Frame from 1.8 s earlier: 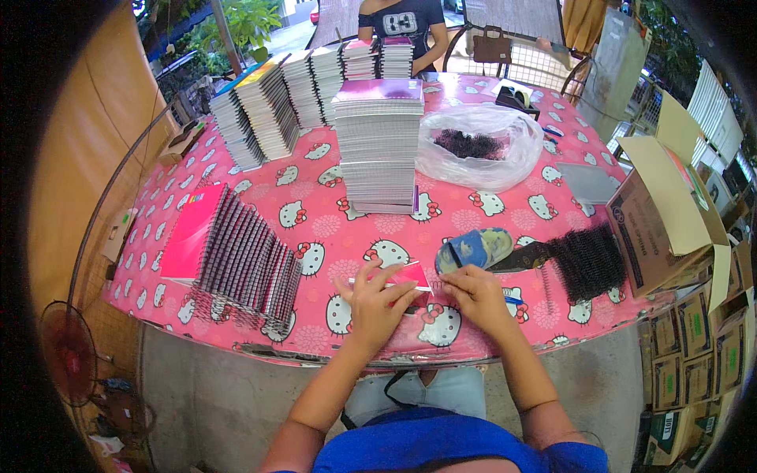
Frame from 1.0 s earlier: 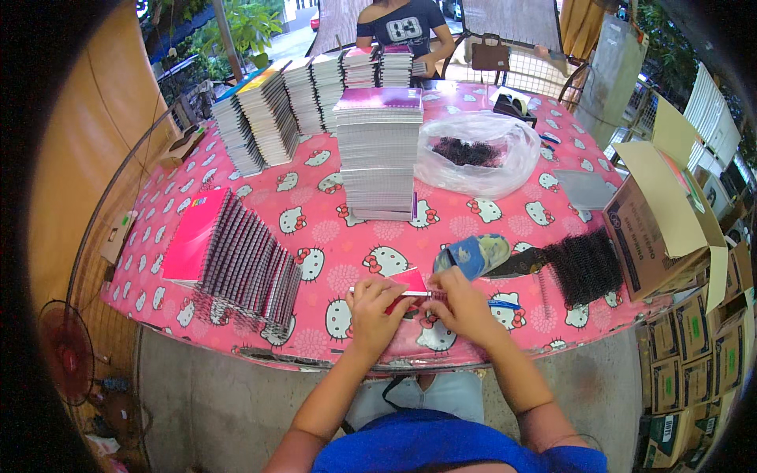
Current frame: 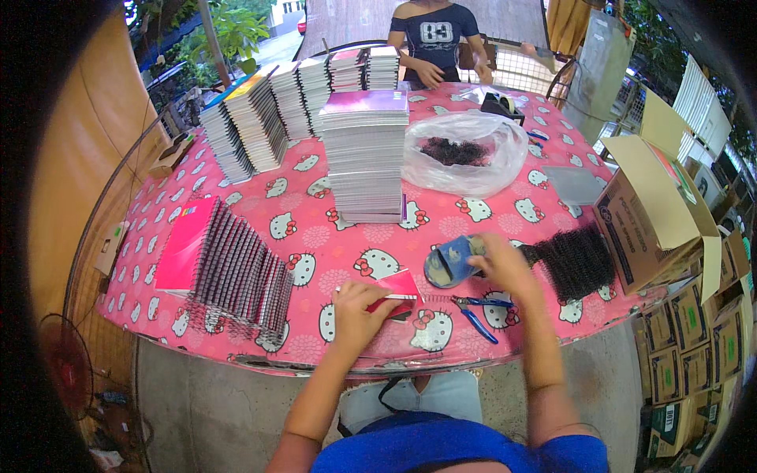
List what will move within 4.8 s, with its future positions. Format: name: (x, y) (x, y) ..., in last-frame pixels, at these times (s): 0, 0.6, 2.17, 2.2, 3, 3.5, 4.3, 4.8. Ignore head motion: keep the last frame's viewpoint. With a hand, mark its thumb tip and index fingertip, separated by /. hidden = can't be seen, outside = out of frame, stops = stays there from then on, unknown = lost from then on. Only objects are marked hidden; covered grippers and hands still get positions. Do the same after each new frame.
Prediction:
pink notebook: (383, 300) (388, 291) (395, 285) (396, 284) (387, 303) (395, 304) (185, 237) (193, 234)
blue and yellow slipper: (457, 260) (447, 267) (426, 231) (437, 230) (449, 254) stops
blue-handled cutting pliers: (475, 312) (475, 312) (475, 312) (475, 312) (416, 336) (418, 344) (474, 314) (474, 314)
black spiral binding coil: (450, 299) (436, 298) (406, 272) (407, 272) (393, 297) (401, 300) (287, 263) (216, 235)
left hand: (396, 303)/(388, 293) (404, 299)/(391, 279) (368, 284)/(363, 266) (369, 284)/(364, 267) (390, 313)/(381, 302) (390, 319)/(386, 311) (151, 249)/(161, 240) (149, 247)/(163, 240)
right hand: (473, 260)/(478, 245) (452, 281)/(441, 256) (451, 249)/(451, 225) (460, 246)/(461, 221) (419, 348)/(420, 321) (422, 332)/(412, 336) (176, 308)/(168, 252) (209, 177)/(222, 168)

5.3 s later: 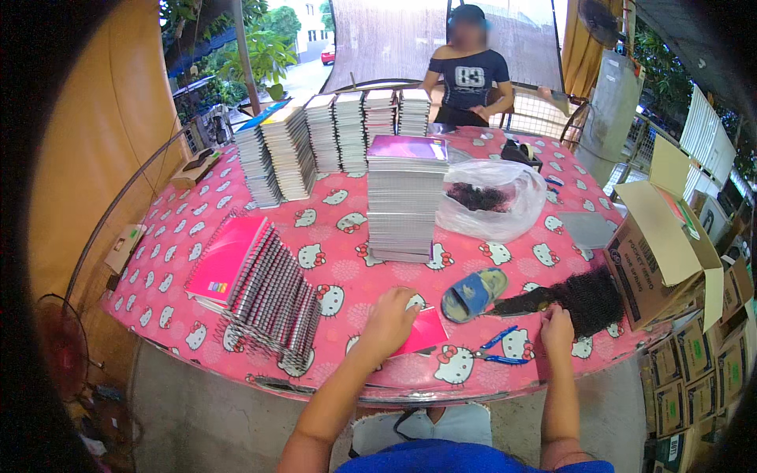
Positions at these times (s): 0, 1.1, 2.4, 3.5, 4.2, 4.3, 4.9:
pink notebook: (419, 331) (411, 336) (415, 342) (413, 348) (411, 349) (411, 349) (420, 347)
black spiral binding coil: (548, 312) (506, 329) (463, 334) (453, 342) (444, 345) (442, 345) (484, 361)
left hand: (417, 308)/(413, 292) (417, 327)/(413, 307) (428, 341)/(422, 335) (427, 351)/(423, 339) (426, 352)/(423, 343) (426, 352)/(423, 343) (433, 355)/(424, 342)
right hand: (541, 318)/(552, 313) (502, 335)/(503, 324) (467, 340)/(461, 328) (444, 346)/(449, 337) (438, 352)/(445, 340) (435, 352)/(443, 340) (491, 299)/(487, 271)

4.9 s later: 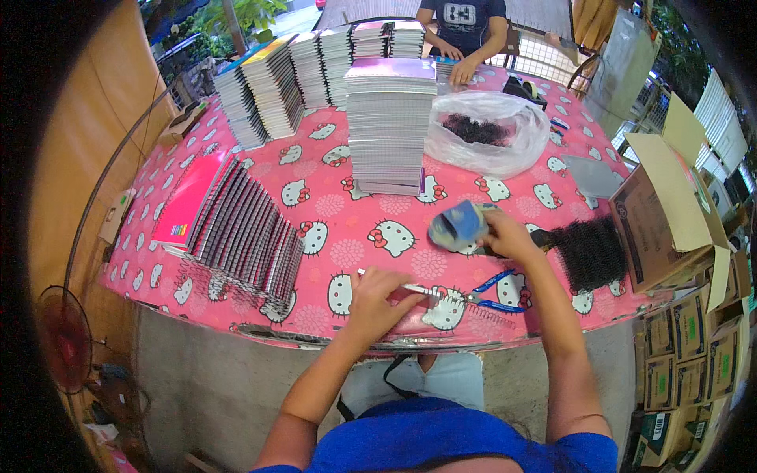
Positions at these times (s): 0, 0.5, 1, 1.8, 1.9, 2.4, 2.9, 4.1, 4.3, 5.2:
pink notebook: (402, 290) (401, 292) (386, 291) (405, 297) (407, 294) (386, 287) (390, 288) (177, 208) stops
blue and yellow slipper: (461, 225) (444, 267) (438, 271) (441, 219) (469, 207) (470, 224) stops
blue-handled cutting pliers: (490, 294) (490, 294) (490, 294) (490, 294) (490, 294) (434, 326) (411, 338) (421, 329) (421, 329) (178, 287)
black spiral binding coil: (473, 307) (454, 299) (443, 302) (416, 290) (415, 286) (397, 288) (399, 286) (201, 210) (205, 209) (191, 211)
left hand: (417, 298)/(408, 284) (414, 302)/(402, 278) (397, 297)/(381, 265) (372, 291)/(370, 276) (376, 290)/(374, 277) (390, 314)/(385, 306) (389, 313)/(384, 305) (138, 235)/(159, 224) (140, 231)/(163, 221) (197, 270)/(184, 265)
right hand: (483, 239)/(479, 207) (463, 285)/(460, 261) (446, 292)/(441, 264) (462, 240)/(463, 211) (484, 236)/(493, 205) (447, 334)/(451, 308) (429, 337)/(430, 315) (188, 191)/(212, 136) (191, 219)/(216, 146) (244, 285)/(248, 240)

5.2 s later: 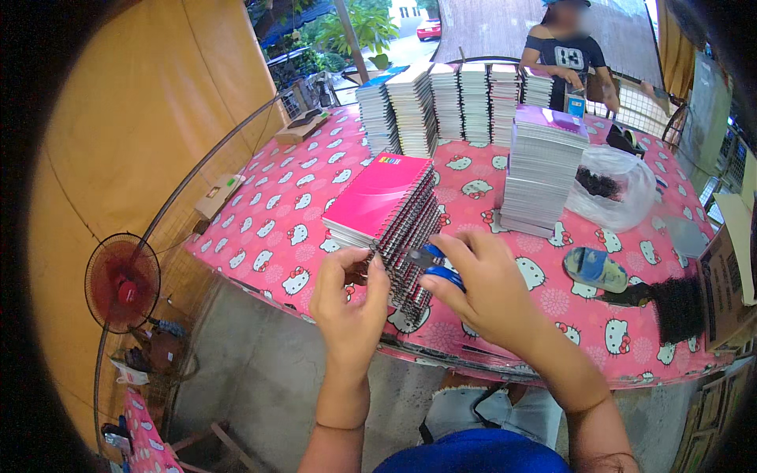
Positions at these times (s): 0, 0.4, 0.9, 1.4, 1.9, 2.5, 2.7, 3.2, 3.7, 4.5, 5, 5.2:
blue-handled cutting pliers: (435, 265) (425, 248) (418, 251) (420, 258) (419, 261) (416, 268) (424, 272) (426, 269) (426, 272) (441, 282) (435, 284) (428, 287)
bunch of black coil offcuts: hidden hidden (361, 272) (356, 279) (359, 278) (357, 278) (351, 278) (369, 277) (373, 282) (368, 288) (376, 291) (378, 292)
left hand: (377, 261)/(364, 253) (378, 263)/(366, 253) (378, 260)/(367, 253) (374, 256)/(361, 261) (384, 257)/(363, 263) (379, 264)/(362, 256) (371, 268)/(356, 259) (383, 274)/(365, 259) (396, 279)/(370, 261) (389, 281)/(369, 267) (400, 286)/(378, 270) (399, 290)/(379, 273)
right hand: (428, 285)/(440, 244) (421, 271)/(434, 225) (414, 267)/(445, 239) (417, 273)/(448, 243) (412, 270)/(449, 250) (412, 285)/(446, 268) (416, 284)/(453, 269) (421, 283)/(457, 263) (423, 286)/(455, 265) (431, 296)/(462, 282) (428, 295)/(457, 277) (426, 303)/(454, 291)

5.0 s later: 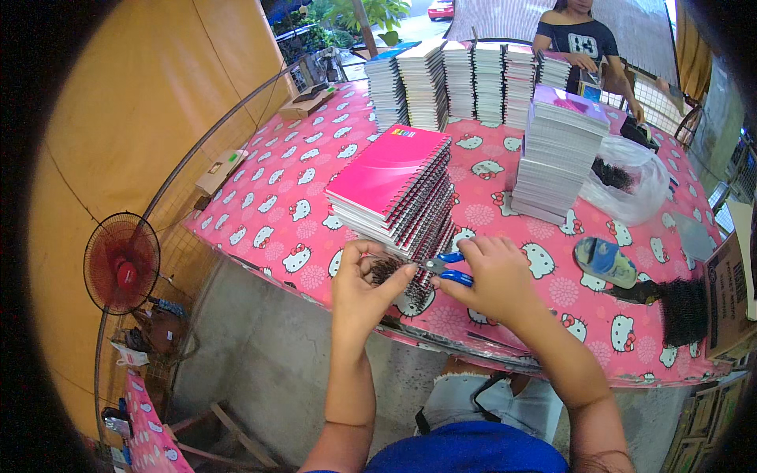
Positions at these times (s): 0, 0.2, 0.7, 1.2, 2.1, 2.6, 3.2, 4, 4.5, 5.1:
blue-handled cutting pliers: (446, 267) (438, 270) (441, 261) (454, 264) (446, 273) (443, 279) (451, 282) (457, 286) (450, 290) (450, 296)
bunch of black coil offcuts: (381, 271) (383, 272) (386, 272) (377, 275) (387, 281) (389, 284) (388, 288) (394, 293) stops
left hand: (407, 267)/(384, 248) (405, 271)/(384, 252) (411, 270)/(389, 254) (403, 265)/(386, 253) (413, 277)/(392, 263) (411, 280)/(389, 266) (411, 285)/(390, 274) (413, 290)/(395, 279) (420, 294)/(401, 288) (418, 293)/(400, 287)
right hand: (436, 277)/(467, 260) (433, 286)/(462, 274) (435, 283)/(466, 249) (440, 278)/(476, 249) (437, 287)/(469, 262) (440, 300)/(470, 280) (440, 297)/(472, 279) (447, 298)/(475, 277) (442, 300)/(471, 283) (446, 310)/(472, 297)

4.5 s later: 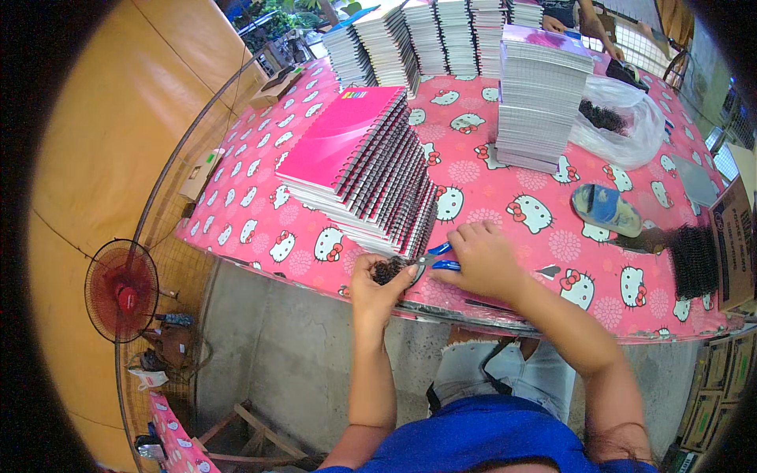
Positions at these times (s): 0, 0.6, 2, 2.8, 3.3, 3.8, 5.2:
blue-handled cutting pliers: (440, 258) (441, 263) (447, 263) (437, 265) (455, 266) (576, 258) (405, 213)
bunch of black coil offcuts: (386, 271) (386, 270) (387, 279) (394, 279) (401, 282) (587, 216) hidden
left hand: (408, 265)/(387, 262) (407, 265)/(387, 260) (404, 270)/(388, 264) (412, 276)/(391, 267) (419, 278)/(398, 270) (596, 191)/(599, 193) (398, 169)/(382, 161)
right hand: (433, 269)/(462, 247) (439, 280)/(466, 262) (440, 279)/(464, 251) (442, 282)/(463, 261) (453, 280)/(482, 265) (587, 219)/(547, 221) (409, 231)/(407, 179)

